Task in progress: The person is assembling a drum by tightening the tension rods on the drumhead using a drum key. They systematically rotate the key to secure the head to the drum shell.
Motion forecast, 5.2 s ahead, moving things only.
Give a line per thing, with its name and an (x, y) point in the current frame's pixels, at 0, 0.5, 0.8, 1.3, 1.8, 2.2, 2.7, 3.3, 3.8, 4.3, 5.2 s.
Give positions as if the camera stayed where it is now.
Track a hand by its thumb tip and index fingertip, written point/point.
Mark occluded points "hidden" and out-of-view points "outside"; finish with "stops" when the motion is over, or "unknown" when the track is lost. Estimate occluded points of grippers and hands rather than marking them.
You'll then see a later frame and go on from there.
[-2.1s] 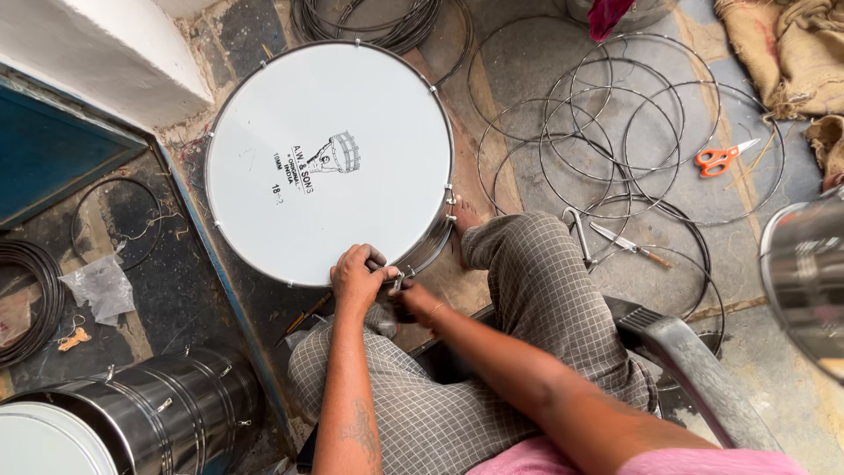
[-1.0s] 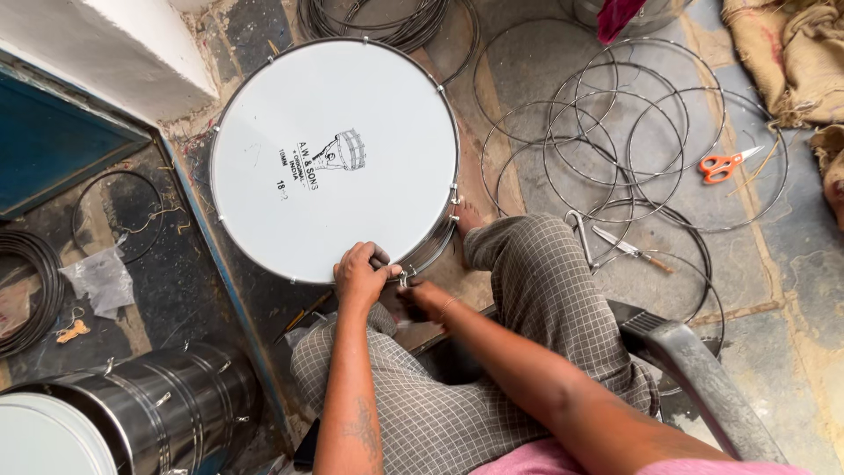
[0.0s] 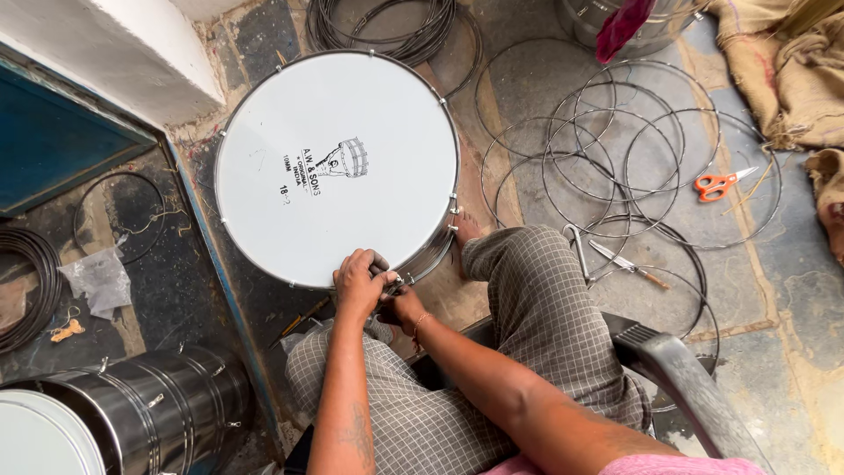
small metal wrench: (393, 292) (417, 279) (408, 297) (403, 291) (417, 295) (396, 286) (417, 261) (449, 235) (460, 145) (418, 295) (423, 268)
left hand: (396, 275)/(382, 271) (392, 276)/(378, 271) (394, 271)/(380, 268) (394, 273)/(379, 270) (396, 271)/(381, 266) (396, 271)/(382, 267) (397, 262)/(383, 258) (274, 246)/(269, 257) (354, 263)/(362, 275) (398, 272)/(352, 242) (405, 260)/(386, 259)
right hand: (381, 296)/(382, 291) (434, 270)/(436, 266) (404, 318)/(408, 316) (399, 293)/(399, 298) (418, 313)/(419, 304) (380, 291)/(387, 286) (434, 267)/(437, 271) (425, 240)/(436, 244) (450, 157)/(461, 158) (416, 303)/(417, 302) (429, 271)/(434, 271)

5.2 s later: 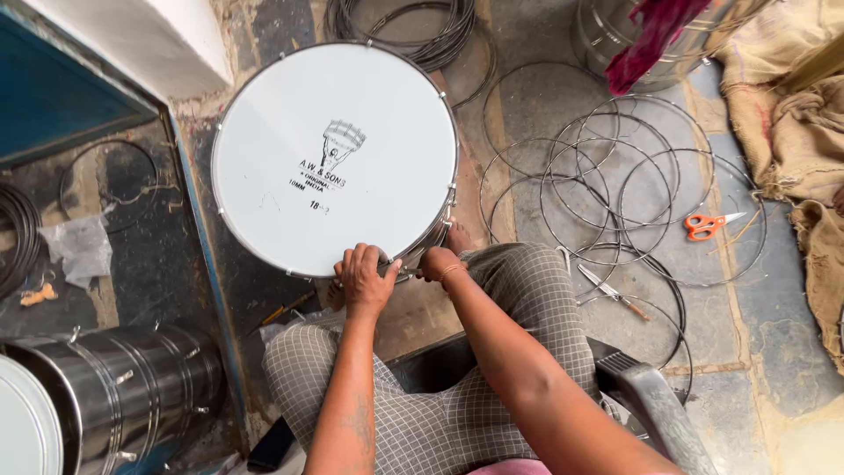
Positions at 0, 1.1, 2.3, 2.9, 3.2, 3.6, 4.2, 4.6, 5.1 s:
steel drum with white printed drumhead: (335, 162) hidden (335, 153) (327, 155) (344, 161) (364, 147) (333, 156) stops
small metal wrench: (413, 273) hidden (410, 264) (411, 262) (411, 261) (412, 259) (404, 291) (398, 278) (413, 268)
right hand: (419, 278)/(423, 278) (417, 268)/(421, 268) (417, 268)/(421, 270) (376, 294)/(377, 282) (377, 291)/(384, 284) (415, 268)/(421, 273) (398, 304)/(404, 297) (383, 278)/(383, 275) (418, 281)/(421, 278)

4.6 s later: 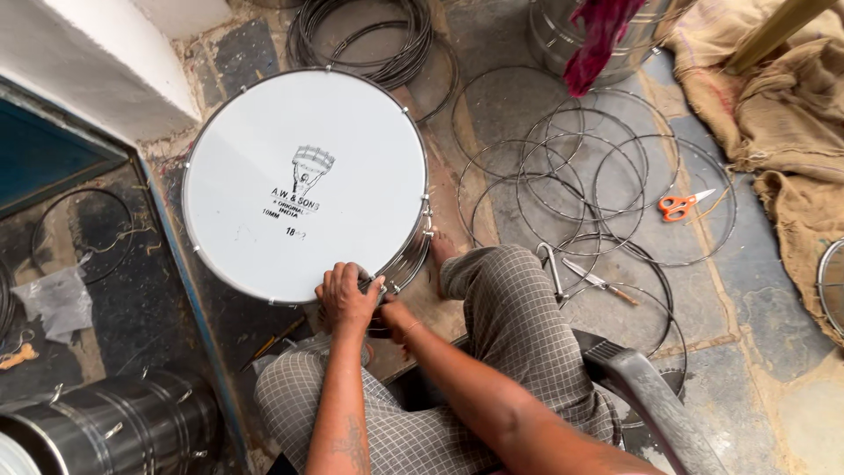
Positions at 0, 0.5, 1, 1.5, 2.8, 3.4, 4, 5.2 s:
small metal wrench: (385, 302) (400, 290) (383, 299) (401, 298) (385, 314) (388, 302) (387, 312) (382, 307)
right hand: (370, 304)/(370, 301) (406, 303)/(409, 299) (367, 310)/(367, 303) (415, 308)/(422, 301) (384, 326)/(382, 323) (381, 305)/(379, 307) (381, 321)/(385, 318) (369, 316)/(368, 310)

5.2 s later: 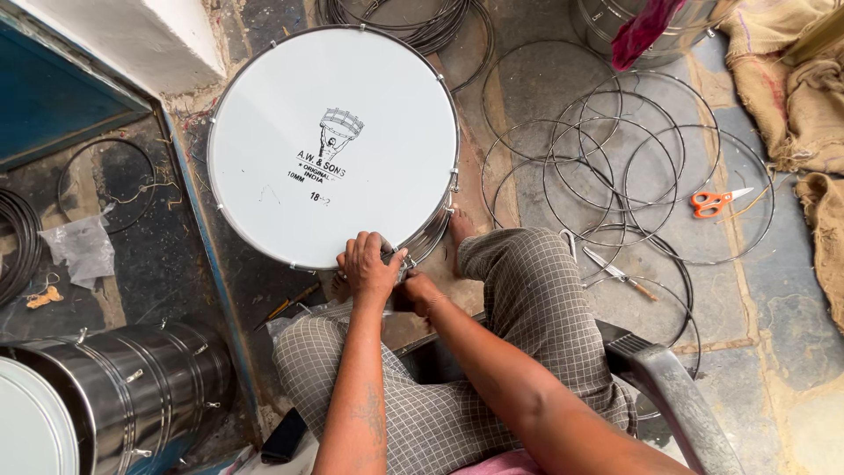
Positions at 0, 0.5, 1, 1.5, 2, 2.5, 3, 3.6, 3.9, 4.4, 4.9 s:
small metal wrench: (402, 276) (413, 269) (407, 281) (405, 273) (413, 276) hidden hidden (420, 262) (402, 279) (406, 273) (415, 279)
right hand: (389, 284)/(387, 278) (408, 268)/(416, 280) (404, 287)/(403, 290) (399, 270)/(395, 277) (411, 287)/(412, 294) (386, 276)/(383, 274) (385, 272)/(381, 273) (428, 270)/(432, 275) (398, 286)/(393, 291) (401, 267)/(396, 276) (412, 291)/(412, 299)

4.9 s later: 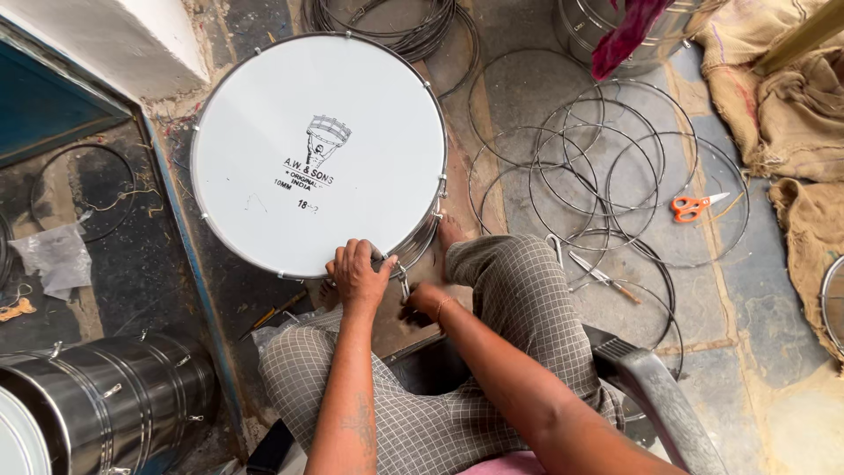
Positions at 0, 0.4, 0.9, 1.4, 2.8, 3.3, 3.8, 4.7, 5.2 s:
steel drum with white printed drumhead: (319, 158) (322, 160) (324, 157) (324, 161) (330, 173) (327, 162) stops
right hand: (402, 301)/(402, 310) (367, 279)/(359, 277) (414, 278)/(418, 283) (389, 302)/(386, 304) (421, 304)/(430, 311) (373, 291)/(369, 288) (394, 289)/(390, 293) (381, 295)/(376, 292) (372, 289)/(368, 283)

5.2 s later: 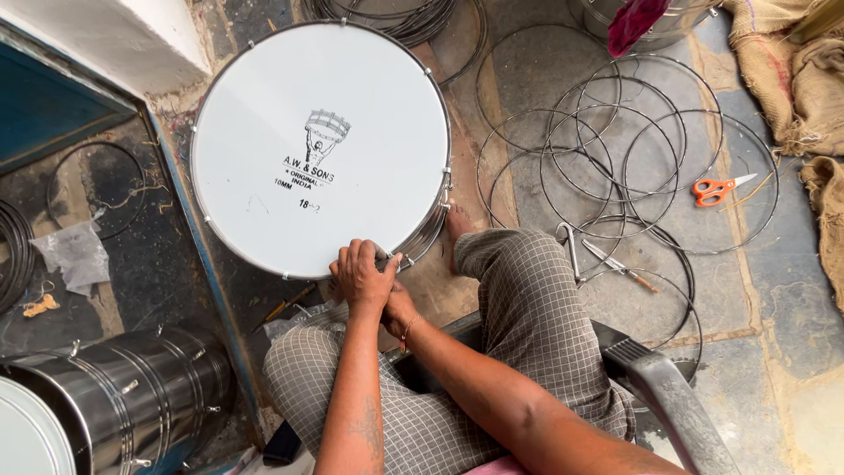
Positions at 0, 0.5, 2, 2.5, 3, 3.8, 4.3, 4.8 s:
steel drum with white printed drumhead: (320, 152) (319, 152) (318, 153) (320, 153) (320, 151) (321, 149) (314, 154) (340, 145)
small metal wrench: hidden hidden hidden (407, 264) (406, 277) (401, 269) (402, 258) (452, 220)
left hand: (400, 258)/(377, 258) (400, 258)/(377, 259) (400, 258)/(376, 258) (401, 255)/(378, 256) (402, 250)/(379, 249) (401, 251)/(379, 251) (398, 251)/(373, 249) (314, 213)/(311, 223)
right hand: (372, 283)/(369, 277) (378, 273)/(370, 271) (377, 272)/(369, 271) (406, 271)/(415, 286) (403, 290)/(399, 298) (396, 277)/(392, 278) (406, 277)/(414, 276) (434, 219)/(437, 223)

